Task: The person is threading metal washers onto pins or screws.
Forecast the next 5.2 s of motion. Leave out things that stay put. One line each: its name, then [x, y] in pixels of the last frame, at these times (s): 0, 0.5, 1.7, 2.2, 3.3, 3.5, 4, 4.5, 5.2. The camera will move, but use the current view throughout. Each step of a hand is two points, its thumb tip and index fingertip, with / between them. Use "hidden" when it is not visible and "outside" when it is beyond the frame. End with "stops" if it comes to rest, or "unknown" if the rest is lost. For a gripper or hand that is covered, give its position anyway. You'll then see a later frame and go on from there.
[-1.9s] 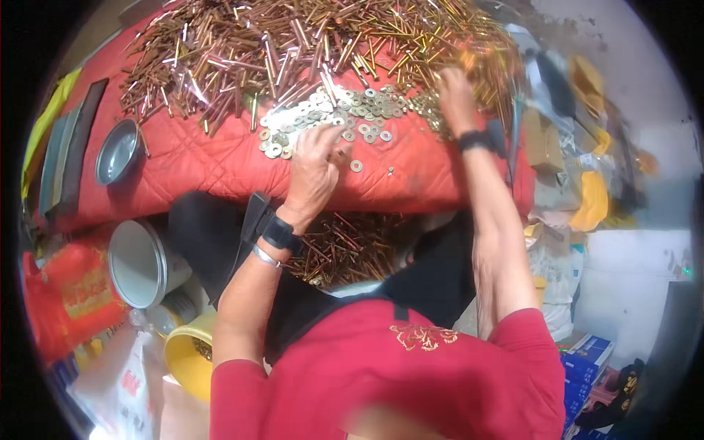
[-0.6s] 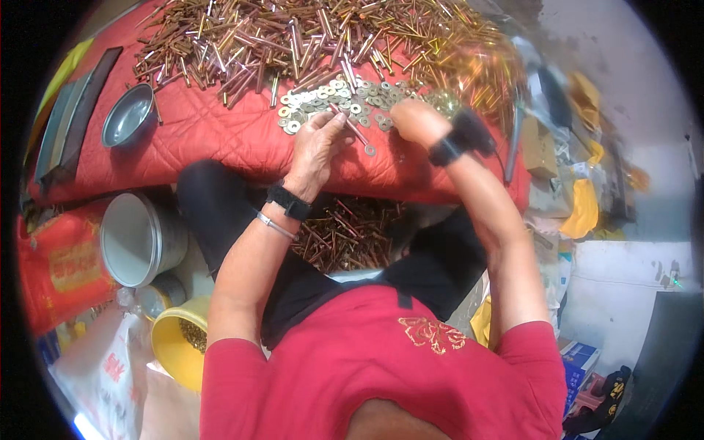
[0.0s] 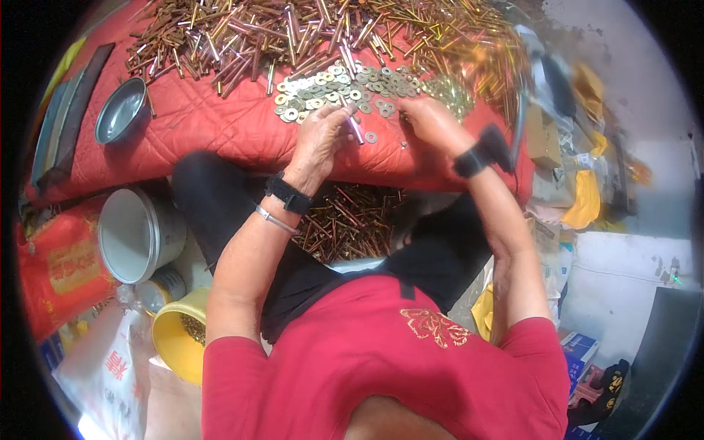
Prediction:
copper-colored metal sleeve: [352, 121] [367, 111] [352, 115] [336, 102] [354, 118] [354, 125] [345, 120] [367, 124] [376, 127]
brass-colored bolt: [403, 114] [386, 117] [394, 119] [368, 122] [367, 130] [364, 137] hidden hidden hidden
left hand: [350, 107]/[353, 110] [378, 114]/[375, 109] [352, 99]/[369, 103] [330, 96]/[334, 88] [348, 111]/[347, 105] [347, 117]/[347, 112] [345, 109]/[351, 116] [371, 120]/[373, 122] [374, 127]/[374, 133]
right hand: [410, 115]/[405, 111] [389, 125]/[383, 115] [399, 122]/[394, 107] [379, 134]/[373, 119] [390, 104]/[397, 91] [389, 88]/[387, 80] [445, 120]/[443, 117] [392, 115]/[388, 106] [403, 110]/[396, 96]

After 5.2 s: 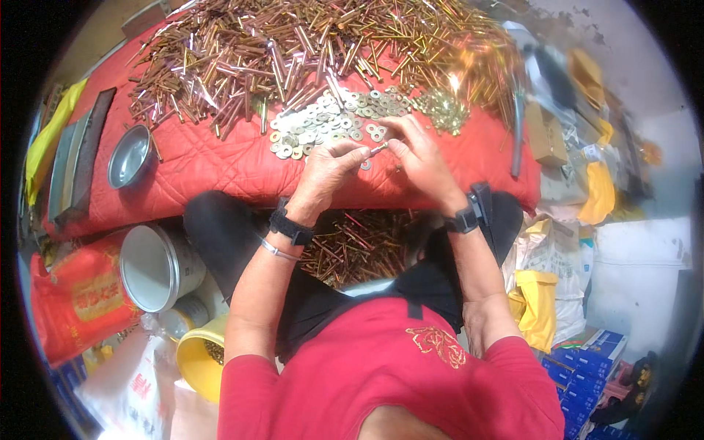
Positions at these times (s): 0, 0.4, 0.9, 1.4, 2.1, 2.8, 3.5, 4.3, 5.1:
copper-colored metal sleeve: hidden hidden hidden hidden hidden hidden [289, 99] [329, 123] [322, 124]
brass-colored bolt: hidden hidden hidden hidden hidden hidden [414, 126] [378, 135] [353, 138]
small brass nut: [386, 144] [385, 144] [384, 153] [380, 153] [375, 153] hidden hidden hidden hidden
left hand: [367, 153]/[368, 158] [367, 154]/[368, 158] [370, 155]/[370, 160] [369, 155]/[369, 161] [361, 154]/[364, 161] [301, 100]/[298, 95] [284, 88]/[290, 90] [324, 122]/[329, 115] [318, 125]/[317, 116]
right hand: [392, 133]/[384, 120] [388, 133]/[385, 107] [384, 141]/[378, 116] [382, 145]/[377, 117] [378, 147]/[369, 125] [436, 82]/[440, 78] [415, 135]/[419, 129] [385, 138]/[379, 137] [362, 142]/[354, 131]

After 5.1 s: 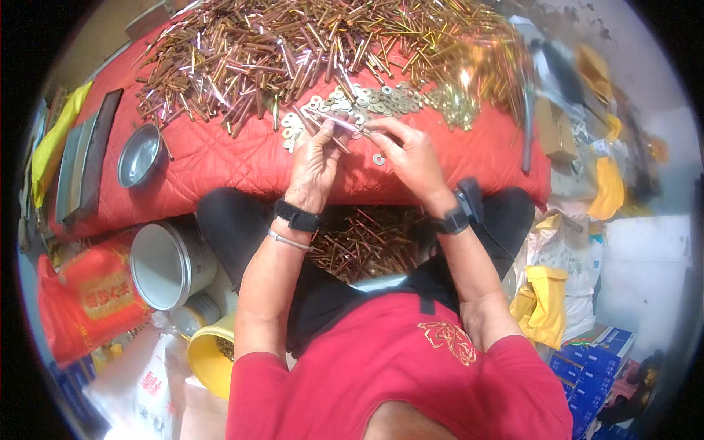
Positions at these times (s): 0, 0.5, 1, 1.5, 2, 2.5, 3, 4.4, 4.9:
copper-colored metal sleeve: [334, 120] [345, 130] [341, 147] [373, 142] [373, 151] [383, 143] [385, 149] [379, 150] hidden
copper-colored metal sleeve: [319, 125] [332, 134] [325, 126] [350, 126] [359, 127] [358, 127] [362, 130] [356, 132] [363, 138]
small brass nut: hidden hidden hidden [393, 124] [401, 136] [400, 132] [401, 140] [392, 143] hidden
left hand: [330, 121]/[329, 112] [346, 129]/[347, 120] [339, 128]/[354, 135] [368, 136]/[378, 147] [366, 139]/[376, 158] [375, 140]/[377, 156] [377, 142]/[378, 158] [370, 145]/[374, 161] [375, 151]/[380, 151]
right hand: [375, 138]/[367, 126] [361, 110]/[366, 94] [450, 127]/[453, 120] [397, 120]/[396, 116] [405, 127]/[402, 124] [403, 122]/[396, 109] [399, 125]/[399, 100] [392, 131]/[390, 108] [459, 86]/[456, 80]

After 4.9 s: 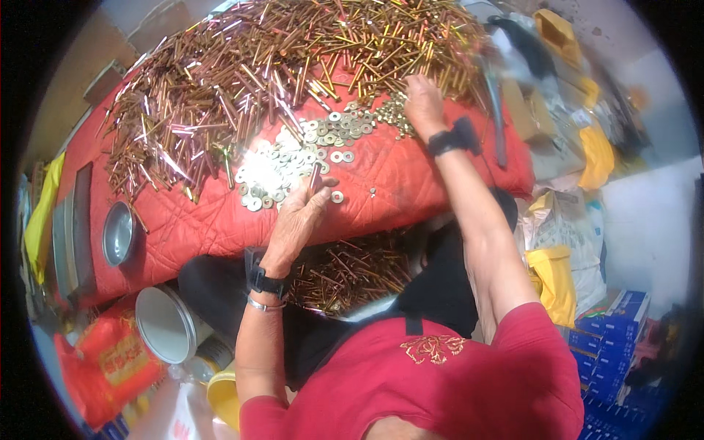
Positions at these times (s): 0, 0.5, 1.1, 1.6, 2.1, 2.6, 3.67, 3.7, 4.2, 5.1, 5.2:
copper-colored metal sleeve: hidden hidden [301, 198] [302, 190] [297, 172] [299, 173] [311, 206] [313, 206] [319, 213] [341, 199] [335, 197]
copper-colored metal sleeve: [313, 179] [278, 171] [281, 169] [267, 171] [260, 173] [264, 175] [293, 174] [296, 175] [313, 179] [326, 183] [320, 179]
brass-colored bolt: hidden hidden [367, 174] [343, 192] [339, 192] [329, 179] [316, 174] [318, 173] [338, 187] hidden hidden
flat metal washer: [337, 197] [337, 197] [337, 197] [337, 197] [337, 194] [322, 179] hidden hidden hidden hidden hidden
small brass nut: hidden hidden hidden hidden hidden hidden [361, 151] [354, 155] [344, 181] [357, 183] [347, 182]
left hand: [328, 192]/[335, 188] [293, 173]/[310, 173] [293, 168]/[311, 170] [279, 168]/[293, 166] [276, 165]/[281, 159] [282, 168]/[286, 163] [310, 181]/[324, 184] [314, 181]/[327, 186] [329, 193]/[337, 203] [339, 200]/[343, 212] [335, 195]/[341, 208]
right hand: [412, 89]/[407, 84] [414, 95]/[413, 88] [379, 177]/[377, 173] [351, 193]/[355, 191] [351, 191]/[342, 191] [334, 183]/[326, 174] [368, 152]/[362, 145] [357, 159]/[350, 151] [349, 181]/[340, 175] [354, 177]/[352, 174] [347, 175]/[339, 162]

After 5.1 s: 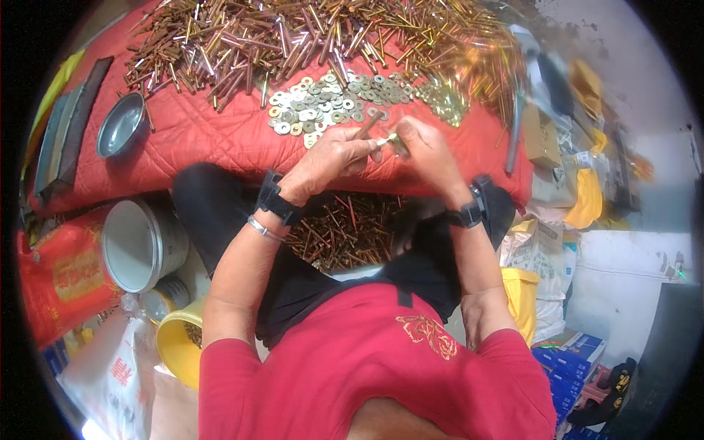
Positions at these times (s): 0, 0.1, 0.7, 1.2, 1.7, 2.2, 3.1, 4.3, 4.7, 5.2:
copper-colored metal sleeve: [375, 146] [371, 141] [371, 140] [352, 155] [351, 157] [375, 185] hidden hidden hidden hidden
copper-colored metal sleeve: [367, 126] [362, 121] [360, 121] [357, 124] [354, 126] [371, 164] [333, 112] [348, 113] [365, 149] [354, 133]
brass-colored bolt: hidden hidden hidden hidden hidden hidden [396, 130] [385, 108] [387, 153] hidden
flat metal washer: [380, 114] [380, 114] [380, 114] [380, 114] [380, 114] [380, 114] [385, 131] [386, 107] [386, 152] hidden
small brass nut: [393, 137] [388, 131] [384, 133] [378, 142] [375, 144] hidden hidden hidden hidden hidden
left hand: [375, 145]/[373, 158] [372, 140]/[373, 154] [371, 140]/[372, 153] [364, 141]/[364, 155] [358, 142]/[361, 153] [379, 177]/[385, 178] [350, 118]/[355, 118] [341, 113]/[350, 108] [358, 150]/[362, 151] [360, 127]/[360, 134]
right hand: [394, 130]/[389, 129] [391, 125]/[385, 112] [386, 126]/[385, 100] [378, 128]/[382, 94] [374, 130]/[375, 99] [420, 88]/[412, 80] [401, 136]/[401, 133] [396, 118]/[390, 103] [394, 146]/[383, 137] [395, 107]/[383, 98]

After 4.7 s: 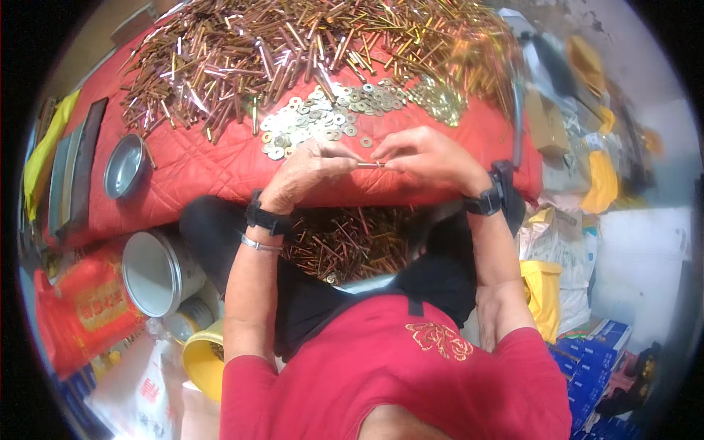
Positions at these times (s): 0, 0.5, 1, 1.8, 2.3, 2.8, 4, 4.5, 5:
copper-colored metal sleeve: [359, 164] [347, 148] [327, 144] [357, 145] [354, 143] [367, 152] [361, 150] [356, 154] [350, 162]
small brass nut: hidden hidden hidden [374, 135] [368, 132] [384, 146] [376, 141] [369, 148] [363, 154]
left hand: [352, 165]/[357, 165] [351, 141]/[353, 148] [327, 127]/[337, 129] [354, 146]/[356, 150] [351, 144]/[354, 148] [363, 153]/[364, 158] [359, 150]/[361, 156] [356, 153]/[359, 159] [347, 161]/[353, 164]
right hand: [386, 158]/[375, 149] [378, 119]/[367, 111] [427, 111]/[426, 108] [379, 141]/[373, 133] [374, 138]/[372, 130] [384, 131]/[375, 114] [376, 136]/[370, 110] [373, 138]/[368, 112] [369, 146]/[362, 123]

